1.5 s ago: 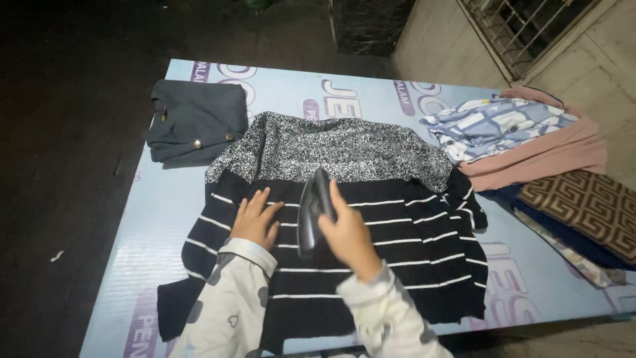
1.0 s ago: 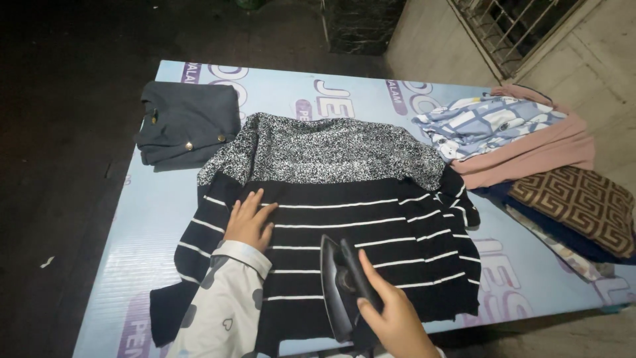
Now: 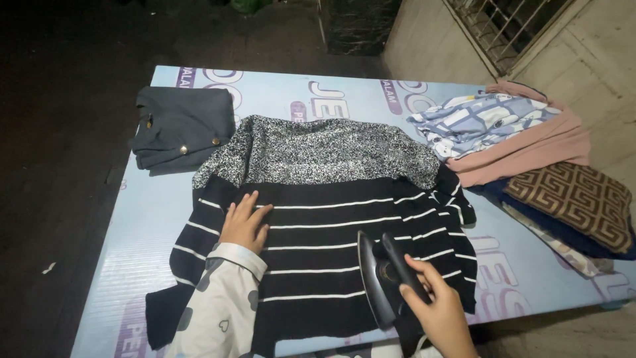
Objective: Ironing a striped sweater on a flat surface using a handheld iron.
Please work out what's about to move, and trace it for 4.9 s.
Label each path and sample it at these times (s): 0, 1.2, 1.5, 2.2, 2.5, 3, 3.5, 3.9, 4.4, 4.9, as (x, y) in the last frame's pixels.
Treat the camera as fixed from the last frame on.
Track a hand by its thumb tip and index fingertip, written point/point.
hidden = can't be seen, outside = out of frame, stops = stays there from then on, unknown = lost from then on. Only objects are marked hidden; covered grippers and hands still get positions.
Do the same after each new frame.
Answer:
black handheld iron: (386, 280) (386, 205) (385, 243) (351, 203) (335, 259) (307, 213) (306, 284) (306, 226) (335, 279) (365, 213)
right hand: (403, 288)/(404, 259) (394, 201)/(401, 183) (399, 241)/(402, 219) (359, 195)/(358, 169) (346, 265)/(345, 220) (307, 216)/(311, 180) (312, 296)/(309, 246) (311, 226)/(314, 189) (347, 281)/(341, 246) (374, 211)/(374, 187)

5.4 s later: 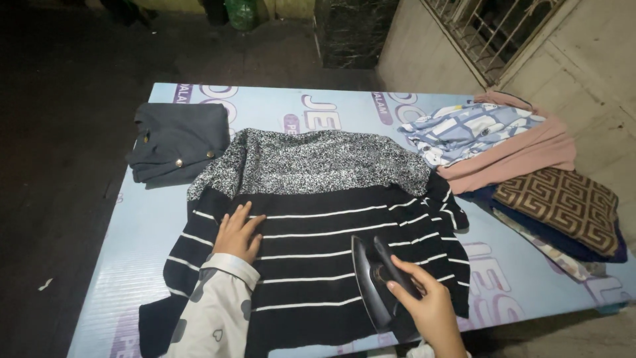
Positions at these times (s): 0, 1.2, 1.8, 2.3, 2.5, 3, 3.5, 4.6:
black handheld iron: (379, 282) (373, 235) (381, 284) (369, 208) (373, 243) (361, 242) (356, 283) (325, 296)
right hand: (391, 285)/(393, 259) (381, 236)/(387, 212) (396, 287)/(398, 259) (375, 204)/(380, 183) (383, 243)/(388, 216) (369, 240)/(373, 209) (370, 288)/(369, 254) (335, 296)/(334, 262)

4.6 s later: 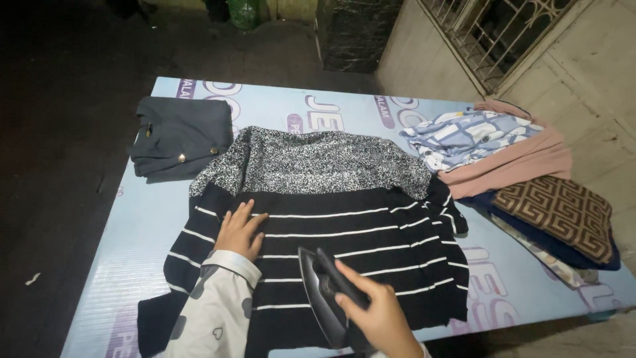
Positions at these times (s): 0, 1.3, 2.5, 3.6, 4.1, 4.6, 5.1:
black handheld iron: (328, 296) (341, 184) (295, 182) (342, 191) (376, 289) (380, 228) (382, 247)
right hand: (338, 296)/(337, 263) (346, 175)/(356, 157) (297, 178)/(300, 152) (349, 185)/(351, 159) (390, 294)/(389, 258) (391, 229)/(394, 198) (393, 246)/(397, 216)

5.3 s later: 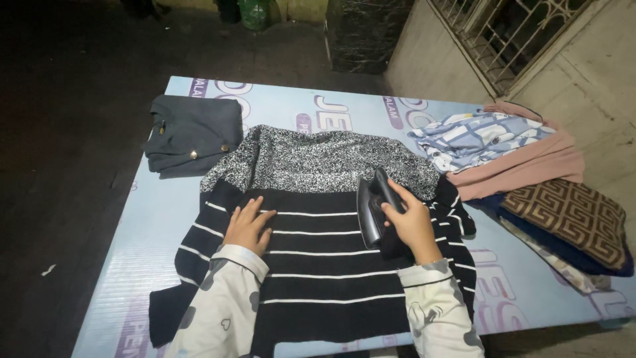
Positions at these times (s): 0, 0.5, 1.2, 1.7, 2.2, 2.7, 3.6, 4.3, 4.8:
black handheld iron: (377, 211) (363, 284) (338, 275) (335, 193) (313, 285) (314, 221) (345, 232) (375, 200) (395, 278)
right hand: (383, 207)/(388, 180) (377, 286)/(377, 250) (351, 278)/(351, 243) (337, 188)/(342, 162) (326, 284)/(322, 247) (320, 217)/(323, 187) (352, 231)/(358, 198) (380, 197)/(386, 171) (405, 281)/(408, 246)

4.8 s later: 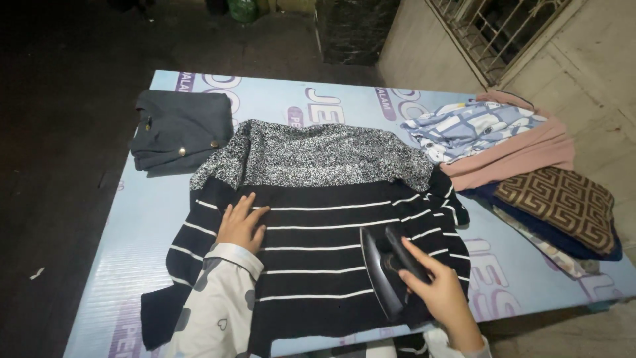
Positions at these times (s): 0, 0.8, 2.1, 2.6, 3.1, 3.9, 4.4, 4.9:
black handheld iron: (389, 272) (329, 171) (359, 202) (345, 284) (347, 244) (305, 252) (309, 206) (298, 301)
right hand: (398, 275)/(401, 240) (331, 163)/(338, 140) (368, 195)/(370, 170) (360, 280)/(352, 249) (357, 247)/(358, 213) (314, 250)/(313, 216) (312, 197)/(320, 172) (305, 307)/(304, 266)

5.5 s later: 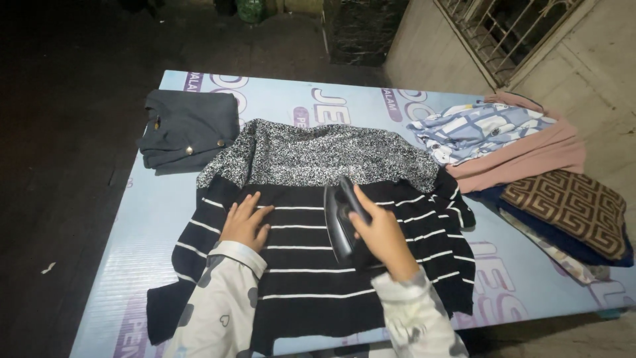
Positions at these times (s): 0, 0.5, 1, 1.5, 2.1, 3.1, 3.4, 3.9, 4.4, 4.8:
black handheld iron: (345, 222) (383, 272) (387, 220) (404, 251) (367, 270) (310, 214) (346, 177) (308, 174) (301, 223) (301, 266)
right hand: (352, 219)/(354, 188) (396, 275)/(397, 240) (396, 215)/(401, 186) (417, 251)/(420, 221) (381, 270)/(382, 235) (317, 208)/(317, 178) (351, 167)/(365, 150) (315, 167)/(318, 142) (317, 213)/(315, 189) (313, 260)/(313, 228)

